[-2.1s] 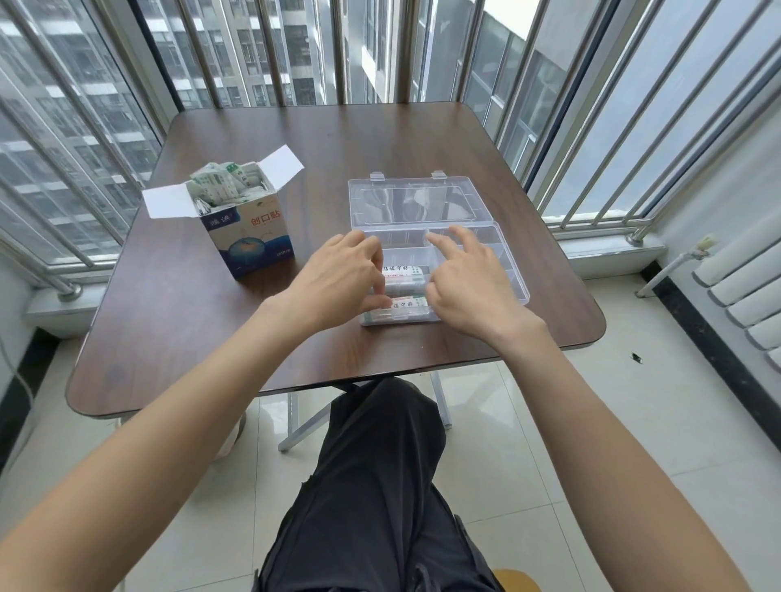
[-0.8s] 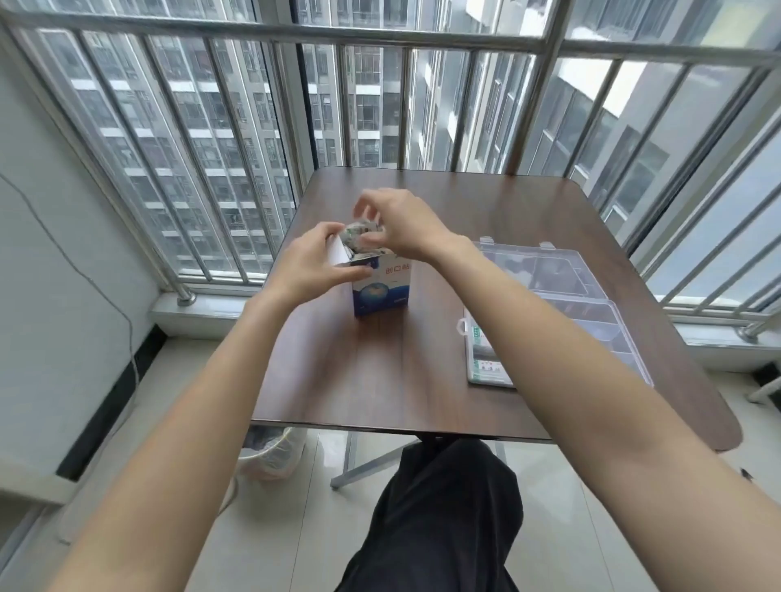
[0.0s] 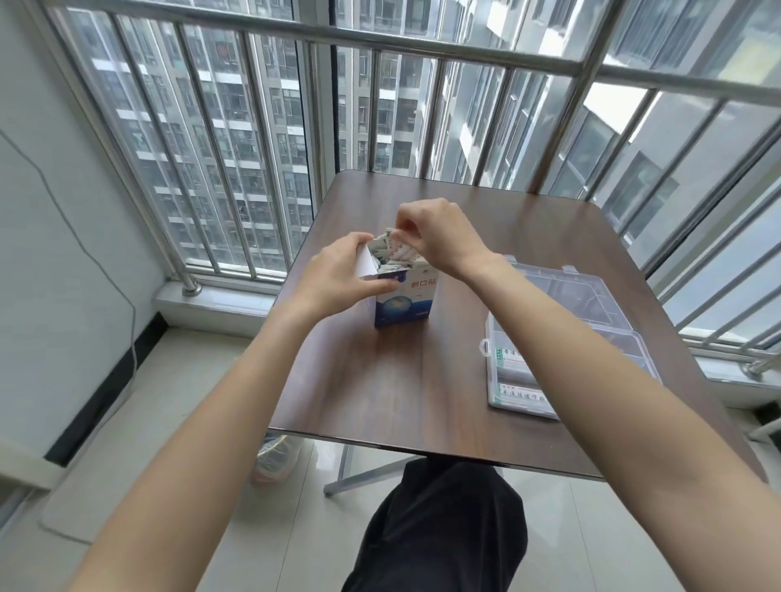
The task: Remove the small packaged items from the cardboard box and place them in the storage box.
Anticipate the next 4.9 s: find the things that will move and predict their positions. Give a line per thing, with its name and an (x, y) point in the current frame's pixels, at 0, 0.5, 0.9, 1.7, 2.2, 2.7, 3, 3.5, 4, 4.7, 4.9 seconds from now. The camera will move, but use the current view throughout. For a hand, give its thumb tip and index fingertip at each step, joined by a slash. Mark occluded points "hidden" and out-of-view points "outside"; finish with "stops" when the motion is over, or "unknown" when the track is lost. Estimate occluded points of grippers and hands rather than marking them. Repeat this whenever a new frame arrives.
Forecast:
bunch of wrapped adhesive bandages: (390, 244) (391, 246) (437, 218) (543, 295) (540, 325) (547, 325) (545, 315) (507, 281) (476, 298) (496, 313) (500, 312)
left hand: (398, 281)/(370, 233) (400, 282)/(375, 234) (411, 273)/(369, 215) (539, 313)/(549, 305) (531, 332)/(537, 326) (548, 323)/(552, 326) (546, 310)/(550, 313) (507, 287)/(517, 303) (462, 301)/(464, 319) (487, 313)/(494, 325) (495, 315)/(503, 319)
right hand: (392, 230)/(403, 231) (397, 244)/(403, 241) (442, 211)/(442, 204) (577, 303)/(583, 309) (564, 348)/(579, 320) (556, 335)/(568, 312) (557, 327)/(577, 300) (570, 317)/(580, 286) (535, 328)/(537, 329) (519, 346)/(514, 344) (525, 326)/(523, 330)

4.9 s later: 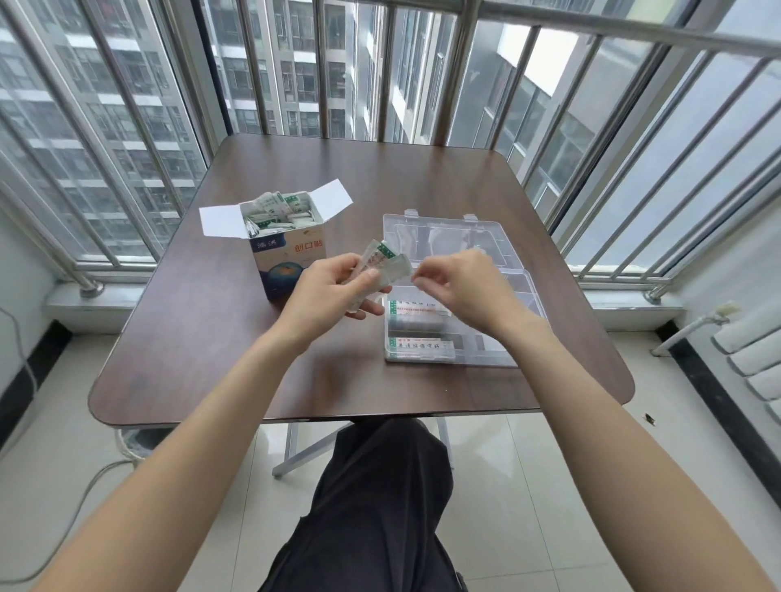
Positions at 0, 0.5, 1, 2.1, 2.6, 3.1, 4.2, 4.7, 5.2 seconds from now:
bunch of wrapped adhesive bandages: (382, 265) (394, 266) (399, 295) (423, 295) (428, 318) (425, 334) (423, 348) stops
left hand: (378, 268)/(386, 272) (386, 263)/(400, 268) (404, 294)/(405, 291) (412, 278)/(422, 285) (426, 308)/(425, 308) (426, 321)/(412, 318) (428, 332)/(412, 324) (416, 291)/(407, 288) (421, 294)/(402, 294)
right hand: (414, 276)/(415, 281) (445, 279)/(442, 290) (431, 333)/(438, 327) (454, 309)/(460, 302) (448, 319)/(454, 310) (449, 322)/(450, 327) (451, 308)/(458, 321) (448, 287)/(452, 291) (446, 293)/(452, 300)

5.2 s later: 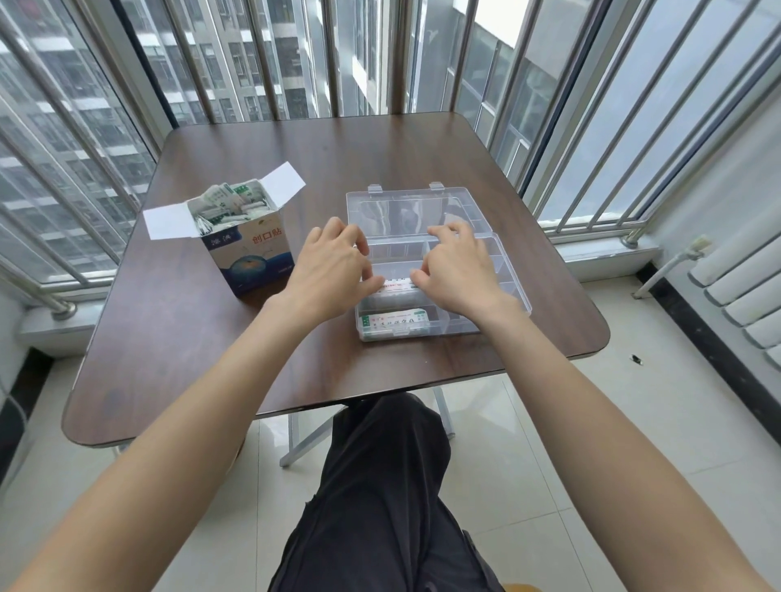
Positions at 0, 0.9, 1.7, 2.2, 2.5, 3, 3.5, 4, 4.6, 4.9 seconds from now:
bunch of wrapped adhesive bandages: hidden hidden (234, 210) (233, 208) (240, 200) (216, 190) (229, 201) (228, 187) (201, 83) (299, 149)
left hand: (390, 271)/(372, 272) (342, 231)/(334, 222) (247, 255)/(200, 202) (250, 258)/(203, 207) (249, 257)/(204, 210) (248, 256)/(200, 206) (248, 257)/(205, 216) (223, 208)/(188, 150) (214, 109)/(213, 89) (305, 172)/(308, 157)
right hand: (416, 265)/(424, 272) (392, 225)/(384, 218) (224, 201)/(234, 200) (220, 185)/(238, 189) (231, 182)/(240, 170) (186, 164)/(219, 176) (240, 209)/(190, 175) (226, 179)/(219, 167) (220, 73)/(224, 57) (330, 142)/(338, 145)

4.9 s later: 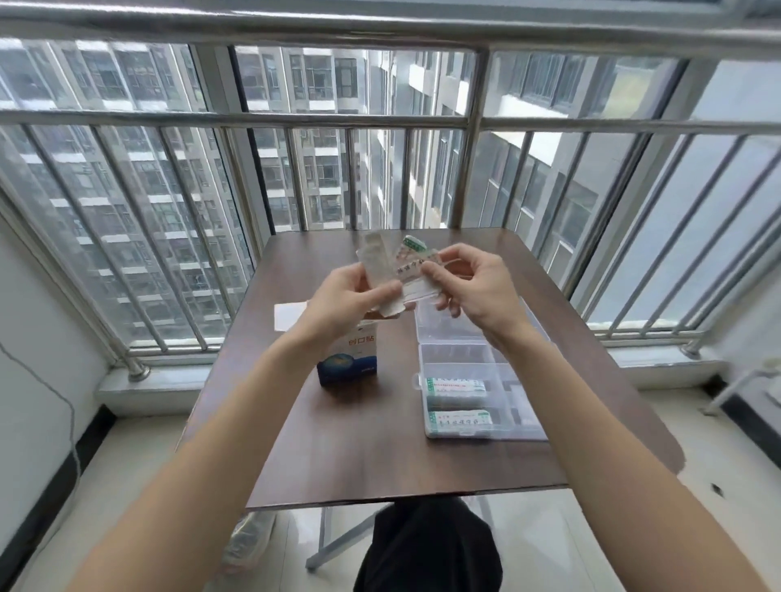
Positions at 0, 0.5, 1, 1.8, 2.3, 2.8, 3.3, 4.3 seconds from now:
bunch of wrapped adhesive bandages: (397, 271) (472, 364) (399, 386) (408, 380) (424, 341) (438, 370) (466, 410) (459, 416)
left hand: (400, 288)/(403, 278) (473, 386)/(478, 372) (408, 396)/(413, 379) (420, 386)/(422, 366) (425, 348)/(433, 355) (441, 369)/(438, 368) (466, 415)/(464, 410) (453, 403)/(454, 395)
right hand: (422, 268)/(427, 269) (501, 352)/(507, 349) (484, 384)/(485, 374) (462, 377)/(465, 391) (483, 398)/(487, 392) (473, 406)/(471, 393) (483, 405)/(468, 383) (469, 411)/(469, 405)

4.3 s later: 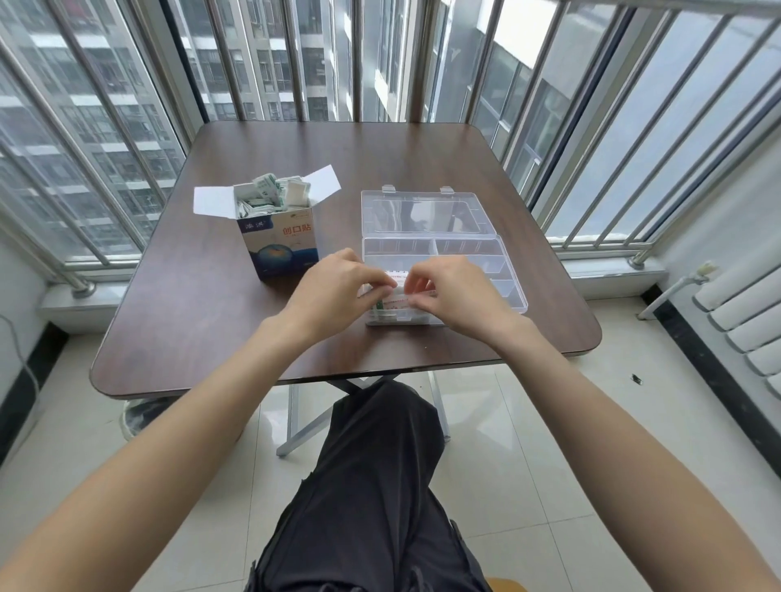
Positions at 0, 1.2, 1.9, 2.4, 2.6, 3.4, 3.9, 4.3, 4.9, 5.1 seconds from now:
bunch of wrapped adhesive bandages: hidden hidden hidden hidden hidden (265, 193) (274, 184) (288, 140) (386, 220) (400, 232)
left hand: (391, 288)/(393, 282) (407, 297)/(395, 289) (406, 289)/(400, 287) (276, 233)/(234, 173) (271, 229)/(238, 177) (273, 229)/(240, 180) (279, 224)/(241, 167) (265, 185)/(258, 160) (391, 235)/(398, 230) (398, 225)/(408, 237)
right hand: (407, 297)/(407, 292) (421, 278)/(430, 288) (417, 248)/(420, 254) (272, 178)/(293, 169) (264, 185)/(276, 178) (266, 198)/(280, 177) (281, 176)/(283, 169) (298, 126)/(299, 115) (414, 221)/(422, 215) (424, 242)/(433, 221)

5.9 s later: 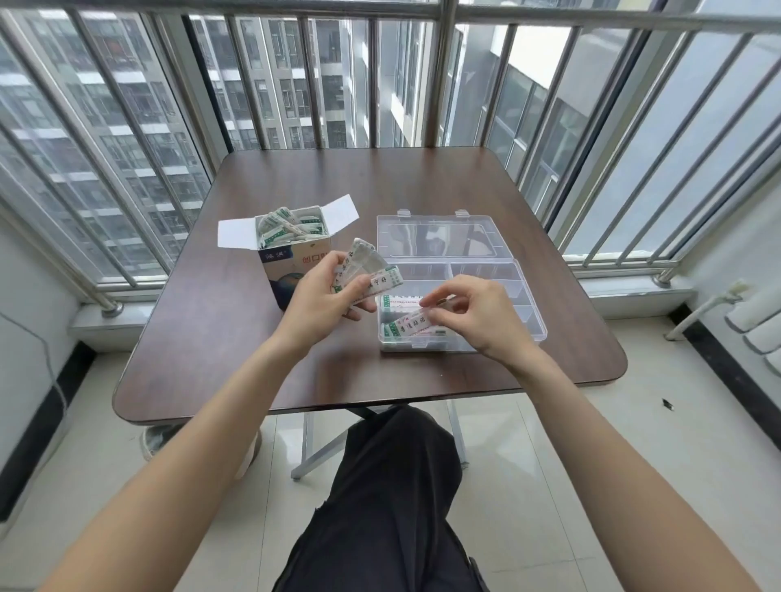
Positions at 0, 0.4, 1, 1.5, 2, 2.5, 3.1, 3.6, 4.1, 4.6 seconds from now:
bunch of wrapped adhesive bandages: (367, 270) (379, 276) (396, 292) (377, 274) (375, 258) (390, 266) (419, 326) (420, 330) stops
left hand: (366, 275)/(362, 270) (382, 283)/(378, 272) (405, 297)/(406, 287) (376, 278)/(379, 289) (363, 260)/(363, 262) (370, 266)/(379, 271) (418, 320)/(413, 314) (415, 328)/(408, 319) (389, 316)/(394, 312) (411, 314)/(396, 317)
right hand: (427, 312)/(421, 305) (417, 301)/(416, 307) (394, 284)/(405, 272) (450, 253)/(449, 247) (436, 312)/(435, 299) (418, 311)/(415, 310) (427, 319)/(434, 314) (431, 315)/(441, 312) (441, 313)/(445, 316) (417, 316)/(439, 315)

